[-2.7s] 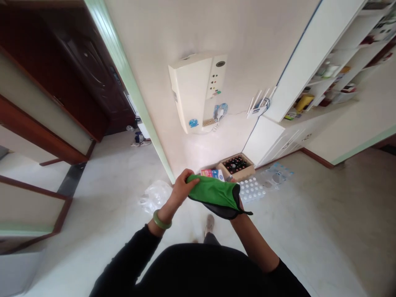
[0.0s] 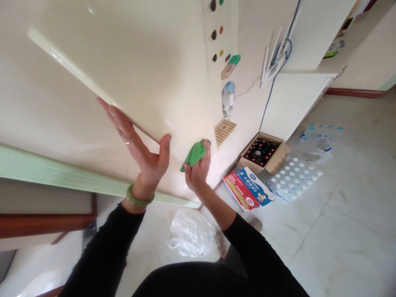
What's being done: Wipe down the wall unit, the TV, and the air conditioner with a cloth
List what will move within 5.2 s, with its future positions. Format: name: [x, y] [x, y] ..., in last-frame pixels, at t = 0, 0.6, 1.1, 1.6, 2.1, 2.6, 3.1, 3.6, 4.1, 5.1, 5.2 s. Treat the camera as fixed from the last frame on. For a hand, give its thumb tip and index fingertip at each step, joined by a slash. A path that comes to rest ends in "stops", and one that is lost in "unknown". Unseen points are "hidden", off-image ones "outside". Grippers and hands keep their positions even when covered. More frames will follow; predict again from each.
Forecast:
green cloth with dark edging: [195, 154] [197, 115] [183, 151] [200, 162] [185, 139] [181, 206] [166, 176] [157, 153] [166, 159] [110, 124] [105, 120]
left hand: [175, 140]/[113, 98] [171, 141]/[115, 105] [137, 151]/[125, 107] [128, 153]/[117, 110] [127, 151]/[111, 109] [178, 205]/[172, 187] [164, 179]/[162, 162] [179, 157]/[150, 145] [183, 159]/[161, 146] [140, 127]/[96, 106] [137, 125]/[92, 102]
right hand: [187, 158]/[199, 136] [182, 133]/[190, 103] [173, 163]/[175, 162] [189, 168]/[193, 156] [169, 150]/[173, 139] unknown

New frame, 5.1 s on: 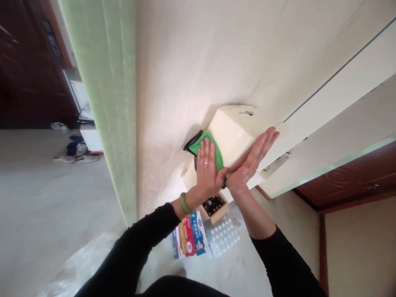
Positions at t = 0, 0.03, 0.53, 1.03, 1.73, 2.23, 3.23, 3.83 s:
green cloth with dark edging: [205, 150] [206, 147] [227, 127] [238, 128] [238, 139] [276, 119] [261, 113] [262, 112]
left hand: [228, 168]/[214, 140] [229, 167]/[215, 138] [242, 152]/[240, 115] [260, 147]/[256, 121] [228, 125]/[232, 94] [244, 160]/[233, 124] [242, 160]/[233, 125] unknown
right hand: [242, 170]/[267, 133] [243, 170]/[268, 133] [240, 171]/[257, 137] [243, 171]/[245, 136] [231, 134]/[222, 117] [265, 103]/[255, 109] [249, 105]/[231, 103] [257, 103]/[239, 100]

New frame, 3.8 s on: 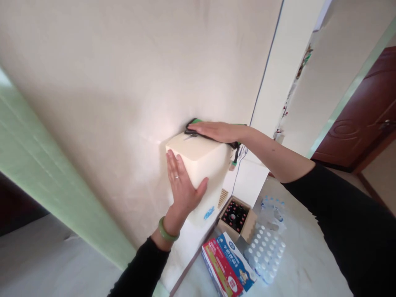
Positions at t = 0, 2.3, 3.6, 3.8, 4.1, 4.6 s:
green cloth with dark edging: [207, 130] [219, 139] [226, 136] [204, 158] [211, 183] [219, 178]
right hand: [196, 127]/[188, 128] [199, 126]/[187, 131] [220, 134]/[203, 133] [189, 173]/[167, 160] [200, 194]/[193, 178] [207, 186]/[211, 165]

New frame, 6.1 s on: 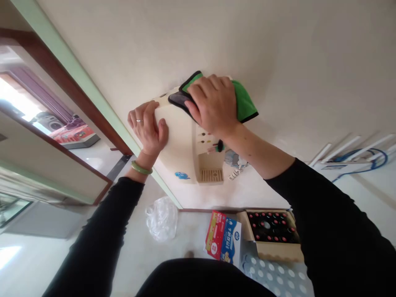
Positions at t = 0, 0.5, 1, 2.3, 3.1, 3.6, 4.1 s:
green cloth with dark edging: [218, 97] [238, 118] [235, 119] [237, 114] [241, 125] [229, 130] [225, 136]
left hand: [168, 119]/[157, 104] [166, 118]/[155, 102] [165, 119]/[156, 101] [191, 121]/[180, 110] [167, 121]/[159, 102] [167, 121]/[165, 101] [173, 124]/[163, 101]
right hand: [183, 102]/[186, 97] [227, 130]/[220, 116] [229, 132]/[217, 116] [231, 129]/[217, 116] [223, 151]/[211, 140] [220, 155]/[207, 151] [217, 163]/[211, 155]

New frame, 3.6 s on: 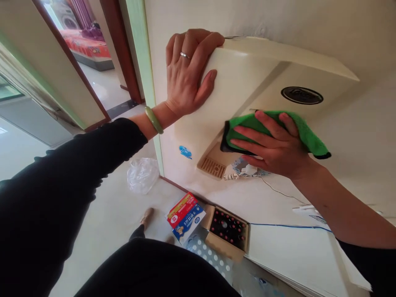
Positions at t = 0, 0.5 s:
green cloth with dark edging: [275, 132] [263, 136]
left hand: [215, 74]/[227, 43] [222, 83]/[225, 41]
right hand: [241, 153]/[231, 141] [232, 160]/[230, 148]

